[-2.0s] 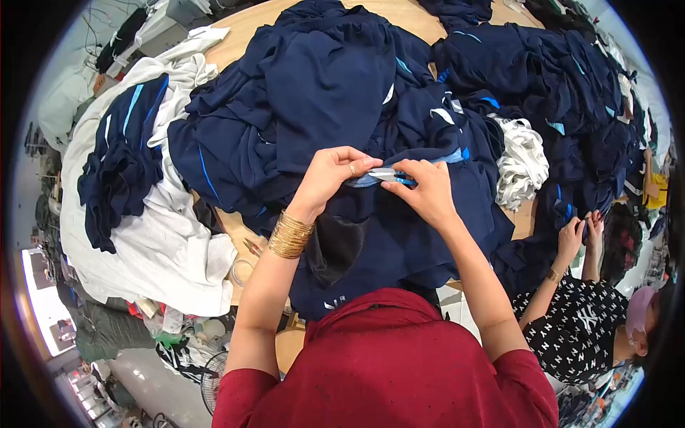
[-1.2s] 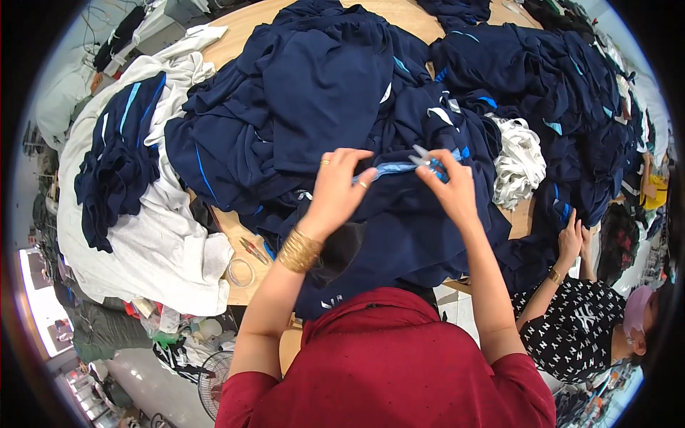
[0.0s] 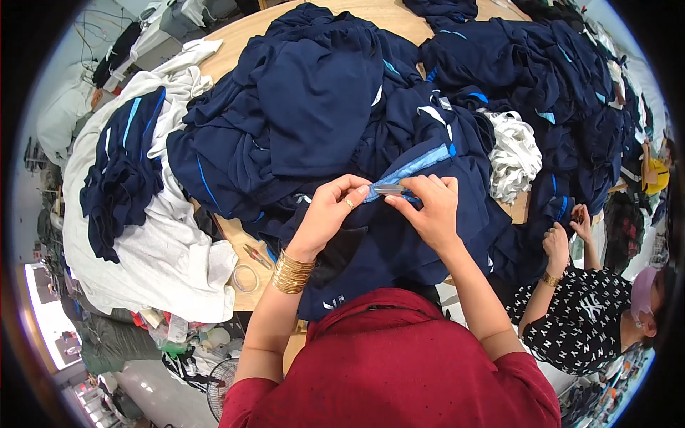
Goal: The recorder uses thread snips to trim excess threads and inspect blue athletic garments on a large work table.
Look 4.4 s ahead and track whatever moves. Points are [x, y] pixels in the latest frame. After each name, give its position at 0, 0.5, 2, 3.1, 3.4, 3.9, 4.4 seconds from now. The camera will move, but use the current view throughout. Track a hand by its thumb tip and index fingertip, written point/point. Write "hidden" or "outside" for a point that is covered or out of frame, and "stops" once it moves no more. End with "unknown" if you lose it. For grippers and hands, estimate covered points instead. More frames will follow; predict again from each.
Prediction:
blue-handled thread snips: [396, 192] [393, 193] [445, 228] [408, 208] [396, 198] [405, 215] [398, 216]
navy shorts with light blue stripes: [385, 235] [385, 237] [386, 245] [391, 246] stops
left hand: [367, 189]/[374, 190] [367, 191]/[374, 192] [357, 224]/[356, 225] [384, 225]/[388, 210] [385, 217]/[384, 218] [370, 202]/[370, 207] [370, 204]/[371, 208]
right hand: [389, 198]/[404, 189] [386, 200]/[400, 191] [433, 232]/[436, 225] [387, 210]/[390, 209] [387, 204]/[394, 199] [399, 224]/[415, 211] [393, 224]/[411, 217]

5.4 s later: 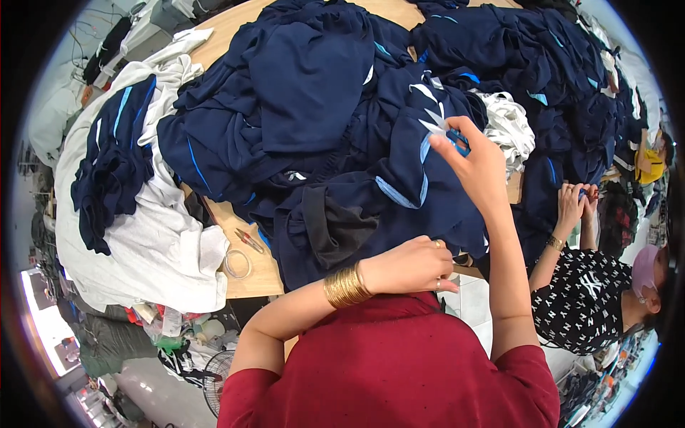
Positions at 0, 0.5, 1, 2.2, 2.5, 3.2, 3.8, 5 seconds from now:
blue-handled thread snips: [447, 134] [447, 167] [450, 158] [407, 173] [412, 158] [425, 113] [434, 167] [613, 51]
navy shorts with light blue stripes: [380, 214] [387, 220] [369, 211] [334, 224] [350, 236] [377, 212] [342, 224] [340, 56]
left hand: [450, 279]/[444, 271] [336, 179]/[338, 183] [295, 193]/[288, 186] [297, 244]/[298, 227] [326, 204]/[340, 214] [365, 209]/[375, 211] [244, 220]/[238, 209] [73, 72]/[88, 47]
right hand: [432, 141]/[451, 128] [431, 175]/[432, 168] [443, 169]/[446, 159] [387, 186]/[387, 180] [352, 233]/[351, 199] [397, 143]/[400, 131] [423, 173]/[420, 157] [580, 37]/[578, 31]

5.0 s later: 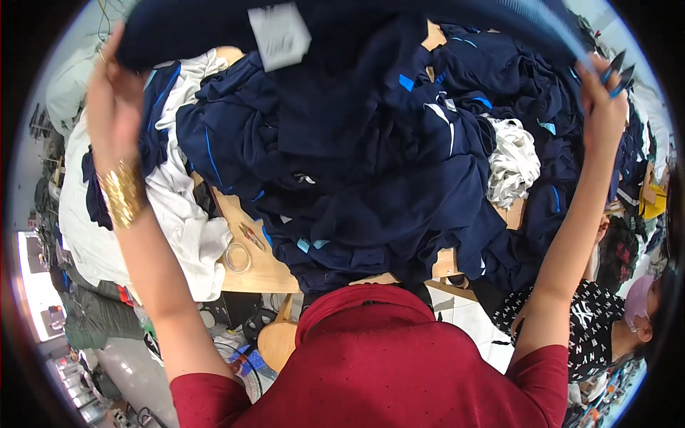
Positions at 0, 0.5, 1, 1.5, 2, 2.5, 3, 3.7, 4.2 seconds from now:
blue-handled thread snips: [615, 78] [476, 218] [491, 190] [477, 204] [486, 245] [498, 217] [463, 206] [348, 208] [386, 207]
navy shorts with light blue stripes: [359, 70] [355, 140] [367, 143] [378, 149] [369, 167] [355, 170] [350, 169] [358, 158] [371, 160]
left hand: [111, 44]/[128, 23] [258, 184]/[256, 185] [256, 168]/[253, 168] [251, 173]/[246, 178] [258, 231]/[253, 230] [264, 224]/[265, 216] [281, 170]/[281, 163] [331, 206]/[326, 197] [345, 200]/[343, 196]
right hand: [585, 65]/[583, 59] [474, 223]/[480, 218] [474, 181]/[473, 184] [461, 207]/[466, 214] [481, 245]/[483, 243] [490, 215]/[490, 210] [455, 202]/[454, 197] [350, 198]/[347, 190] [375, 213]/[390, 199]

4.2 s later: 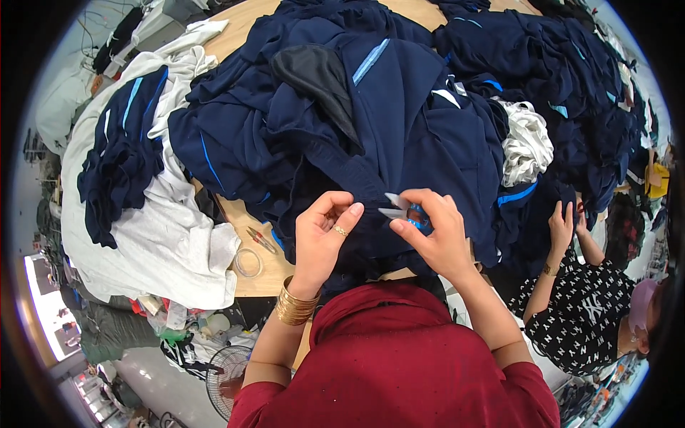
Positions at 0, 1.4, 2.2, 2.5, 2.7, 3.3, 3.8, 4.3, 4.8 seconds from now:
blue-handled thread snips: [406, 212] [435, 209] [446, 207] [449, 187] [451, 183] [389, 289] [447, 67] [504, 191] [523, 166]
navy shorts with light blue stripes: [385, 160] [391, 162] [397, 171] [399, 171] [399, 171] [395, 186] [395, 182] [385, 195] [376, 194]
left hand: [359, 206]/[356, 202] [376, 230]/[370, 209] [389, 241]/[387, 206] [386, 243]/[389, 240] [384, 243]/[388, 240] [345, 216]/[342, 204] [316, 231]/[313, 206] [276, 213]/[257, 195] [246, 145]/[247, 151]
right hand: [394, 220]/[408, 202] [413, 212]/[419, 208] [419, 213]/[423, 214] [422, 187]/[429, 194] [425, 184]/[430, 188] [380, 295]/[383, 289] [433, 75]/[444, 72] [489, 192]/[497, 196] [506, 163]/[511, 169]

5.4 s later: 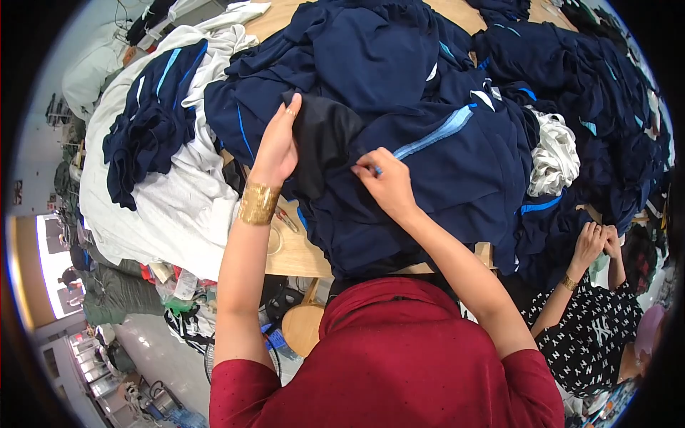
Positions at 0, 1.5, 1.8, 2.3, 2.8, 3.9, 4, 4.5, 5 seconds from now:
blue-handled thread snips: [376, 169] [423, 172] [460, 187] [450, 229] [448, 226] [445, 224] [445, 224] [444, 224] [470, 184]
navy shorts with light blue stripes: [401, 182] [402, 185] [405, 185] [408, 190] [415, 195] [420, 189] stops
left hand: [298, 95]/[313, 99] [393, 215]/[387, 195] [393, 199]/[393, 204] [406, 207]/[400, 216] [415, 214]/[407, 222] unknown
right hand: [356, 168]/[364, 163] [391, 186]/[393, 188] [419, 198]/[420, 190] [432, 247]/[446, 204] [440, 239]/[461, 219] [439, 231]/[463, 218] [439, 231]/[463, 218] [435, 233]/[458, 216] [455, 198]/[472, 182]

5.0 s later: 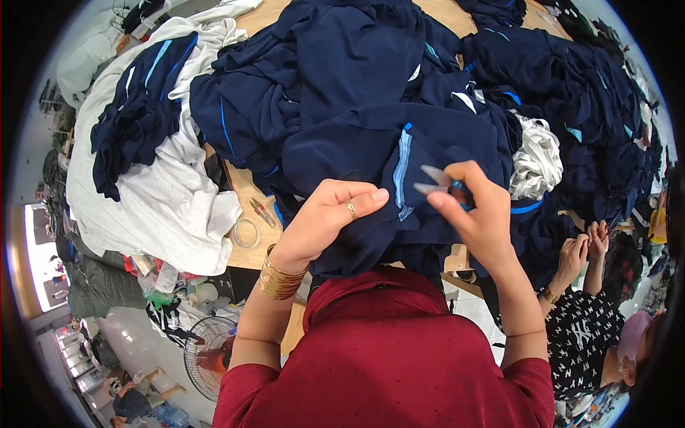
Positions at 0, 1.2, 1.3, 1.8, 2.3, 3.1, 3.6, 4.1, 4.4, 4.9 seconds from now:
blue-handled thread snips: [444, 186] [453, 194] [436, 213] [415, 225] [419, 222] [421, 217] [489, 209] [455, 149] [448, 156] [601, 159]
navy shorts with light blue stripes: [391, 187] [362, 196] [377, 192] [391, 186] [390, 186] [402, 185] [399, 191] [390, 200] [395, 196] [440, 115]
left hand: [386, 199]/[388, 214] [364, 189]/[362, 210] [367, 190]/[363, 217] [383, 190]/[372, 216] [380, 187]/[377, 211] [385, 196]/[397, 198] [398, 254]/[398, 247] [311, 232]/[314, 223] [329, 232]/[327, 231] [191, 92]/[191, 79]
right hand: [427, 199]/[446, 185] [423, 194]/[431, 184] [411, 226]/[429, 195] [401, 236]/[421, 217] [405, 230]/[427, 216] [407, 222]/[426, 218] [461, 196]/[474, 184] [446, 150]/[445, 141] [434, 160]/[437, 154] [592, 145]/[589, 132]

